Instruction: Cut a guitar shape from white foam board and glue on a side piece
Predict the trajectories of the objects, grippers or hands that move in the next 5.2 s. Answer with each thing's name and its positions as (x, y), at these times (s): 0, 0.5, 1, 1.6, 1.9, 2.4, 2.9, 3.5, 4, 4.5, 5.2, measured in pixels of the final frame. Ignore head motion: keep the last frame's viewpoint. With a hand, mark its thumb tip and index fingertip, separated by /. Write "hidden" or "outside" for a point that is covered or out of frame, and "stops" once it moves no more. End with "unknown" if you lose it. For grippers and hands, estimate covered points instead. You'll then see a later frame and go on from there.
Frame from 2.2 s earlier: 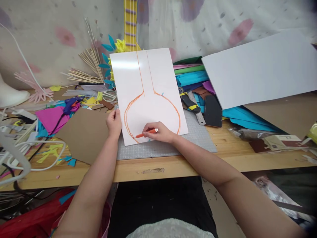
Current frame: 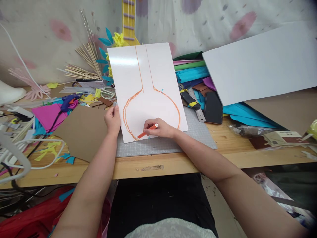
white foam board with orange outline: (147, 91) (147, 91) (147, 91) (146, 93) (146, 93) (144, 94) (142, 102) (144, 104) (148, 110) (144, 112) (143, 108)
orange marker: (147, 132) (145, 129) (147, 131) (192, 91) (188, 98) (187, 98) (186, 102) (185, 100) (188, 101) (183, 102) (191, 95)
left hand: (117, 106)/(119, 113) (117, 106)/(119, 113) (117, 106)/(119, 114) (115, 106)/(117, 112) (111, 105)/(115, 109) (112, 107)/(113, 110) (98, 105)/(106, 114) (110, 105)/(109, 116) (112, 106)/(110, 115) (112, 105)/(110, 109) (110, 102)/(110, 107)
right hand: (144, 131)/(146, 133) (143, 131)/(144, 131) (144, 132)/(146, 133) (199, 87)/(188, 88) (184, 100)/(184, 95) (180, 104)/(185, 94) (181, 106)/(183, 97) (182, 101)/(183, 95) (183, 103)/(185, 97) (178, 107)/(180, 99) (188, 92)/(182, 93)

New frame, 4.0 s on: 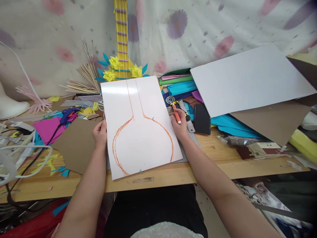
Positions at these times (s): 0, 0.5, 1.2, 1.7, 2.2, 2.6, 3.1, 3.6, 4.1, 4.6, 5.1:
white foam board with orange outline: (139, 123) (136, 125) (136, 121) (136, 123) (134, 121) stops
orange marker: (177, 114) (172, 116) (176, 111) (154, 114) (150, 111) (148, 112) (153, 112) (153, 111) (151, 111) (152, 111) (160, 111)
left hand: (106, 121)/(105, 128) (106, 119)/(105, 123) (105, 117)/(105, 120) stops
right hand: (172, 116)/(174, 110) (167, 120)/(169, 112) (172, 109)/(169, 109) (151, 113)/(150, 115) (146, 110)/(148, 112) (145, 109)/(146, 113) (148, 108)/(151, 112) (147, 108)/(151, 111) (146, 109)/(150, 112) (147, 109)/(150, 112) (154, 108)/(157, 111)

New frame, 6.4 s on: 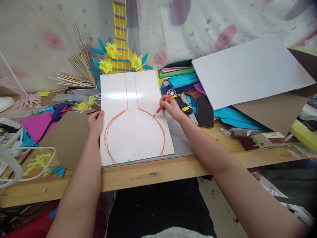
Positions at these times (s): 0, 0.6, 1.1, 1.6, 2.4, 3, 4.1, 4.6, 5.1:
orange marker: (164, 104) (164, 105) (166, 106) (167, 106) (171, 110) (170, 112) (174, 113) (174, 117) (174, 119)
right hand: (158, 100)/(161, 105) (159, 102)/(163, 105) (160, 103)/(164, 107) (161, 102)/(165, 106) (166, 106)/(169, 110) (167, 109)/(168, 112) (170, 109)/(173, 113) (170, 113)/(172, 117) (169, 115)/(172, 119)

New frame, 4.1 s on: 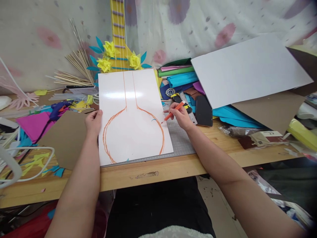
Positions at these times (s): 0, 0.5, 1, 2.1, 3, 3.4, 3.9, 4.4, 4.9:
white foam board with orange outline: (132, 114) (129, 114) (129, 114) (113, 99) (125, 83) (121, 86) (116, 88) stops
orange marker: (173, 112) (174, 116) (173, 118) (182, 106) (177, 106) (174, 121) (164, 124) (161, 129) (162, 129)
left hand: (102, 111)/(102, 114) (98, 112)/(98, 114) (98, 112)/(99, 114) (73, 102)/(73, 105) (88, 90)/(90, 94) (86, 94)/(87, 97) (81, 94)/(82, 96) stops
right hand: (169, 108)/(172, 112) (169, 113)/(171, 116) (168, 114)/(171, 118) (184, 102)/(178, 102) (169, 108)/(172, 101) (167, 116)/(163, 114) (158, 123)/(161, 124) (155, 128)/(158, 129) (154, 128)/(158, 129)

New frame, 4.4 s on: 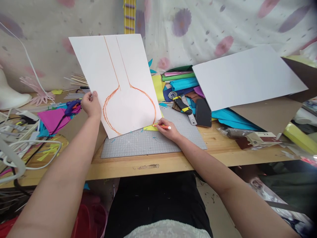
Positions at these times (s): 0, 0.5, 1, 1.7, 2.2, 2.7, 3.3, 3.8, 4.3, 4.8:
white foam board with orange outline: (124, 88) (124, 88) (112, 78) (88, 84) (97, 105) (98, 109) (97, 107) (96, 109) (96, 108) (96, 105)
orange marker: (163, 126) (164, 127) (174, 120) (160, 108) (157, 111) (148, 109) (152, 107) (147, 107) (156, 118) (152, 105)
stack of yellow paper pieces: (152, 128) (152, 128) (152, 128) (152, 128) (152, 128) (152, 128) (152, 128) (152, 128) (153, 126) (150, 110)
small yellow paper piece: hidden hidden (138, 111) (138, 111) (138, 111) (138, 111) (138, 111) (138, 111) (138, 111) (143, 100)
left hand: (95, 93)/(96, 94) (95, 93)/(96, 95) (84, 87)/(85, 91) (57, 94)/(54, 94) (64, 108)/(59, 108) (66, 113)/(65, 113) (66, 113)/(64, 114) (64, 114)/(62, 115) (66, 111)/(62, 114) (66, 113)/(64, 112)
right hand: (157, 125)/(160, 127) (157, 125)/(160, 127) (167, 115)/(165, 115) (159, 116)/(157, 107) (154, 118)/(154, 110) (151, 117)/(147, 111) (151, 116)/(149, 109) (147, 113)/(145, 107) (155, 124)/(152, 115) (153, 108)/(149, 102)

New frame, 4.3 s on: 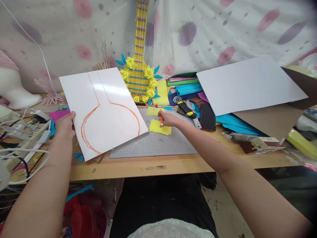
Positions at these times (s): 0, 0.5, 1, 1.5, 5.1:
white foam board with orange outline: (105, 109) (105, 107) hidden hidden (151, 133)
orange marker: (161, 120) (158, 108) (165, 99) (166, 97) (179, 110)
stack of yellow paper pieces: (160, 128) (156, 113) stops
small yellow paper piece: (154, 112) (155, 103) (156, 98) (157, 95) hidden
right hand: (161, 127)/(158, 118) (158, 111)/(155, 106) (165, 102)/(161, 99) (163, 101)/(162, 98) (173, 110)/(172, 110)

